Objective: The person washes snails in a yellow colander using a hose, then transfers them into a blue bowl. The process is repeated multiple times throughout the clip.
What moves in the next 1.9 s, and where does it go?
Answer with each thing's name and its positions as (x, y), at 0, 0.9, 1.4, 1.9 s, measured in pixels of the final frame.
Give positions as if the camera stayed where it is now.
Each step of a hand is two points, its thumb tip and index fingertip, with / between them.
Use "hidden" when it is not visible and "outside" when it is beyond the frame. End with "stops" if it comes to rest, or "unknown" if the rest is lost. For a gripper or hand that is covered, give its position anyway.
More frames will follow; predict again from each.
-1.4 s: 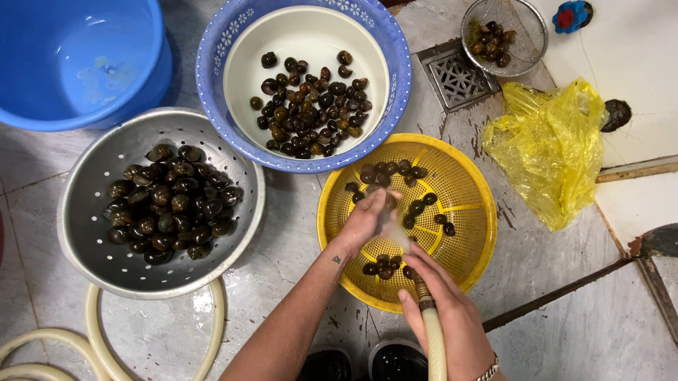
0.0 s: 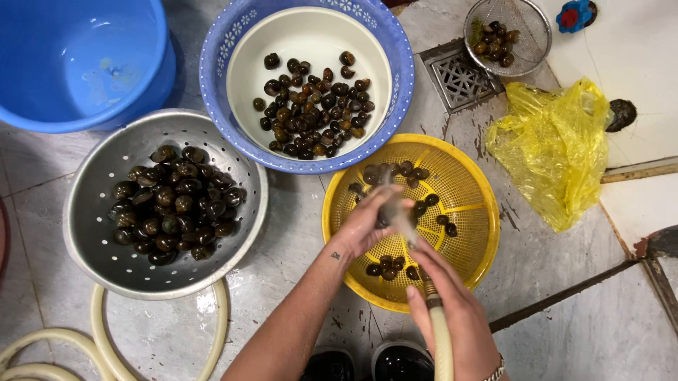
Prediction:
cream hose with metal nozzle: (438, 315) (500, 300) (494, 304) (481, 303)
handful of dark snails: (387, 267) (387, 267) (393, 275) (399, 283)
left hand: (390, 191)/(403, 186) (421, 184)/(430, 178) (401, 288)/(418, 258) (410, 296)/(397, 281)
right hand: (407, 292)/(412, 250) (474, 276)/(483, 244) (465, 279)/(473, 245) (452, 279)/(458, 244)

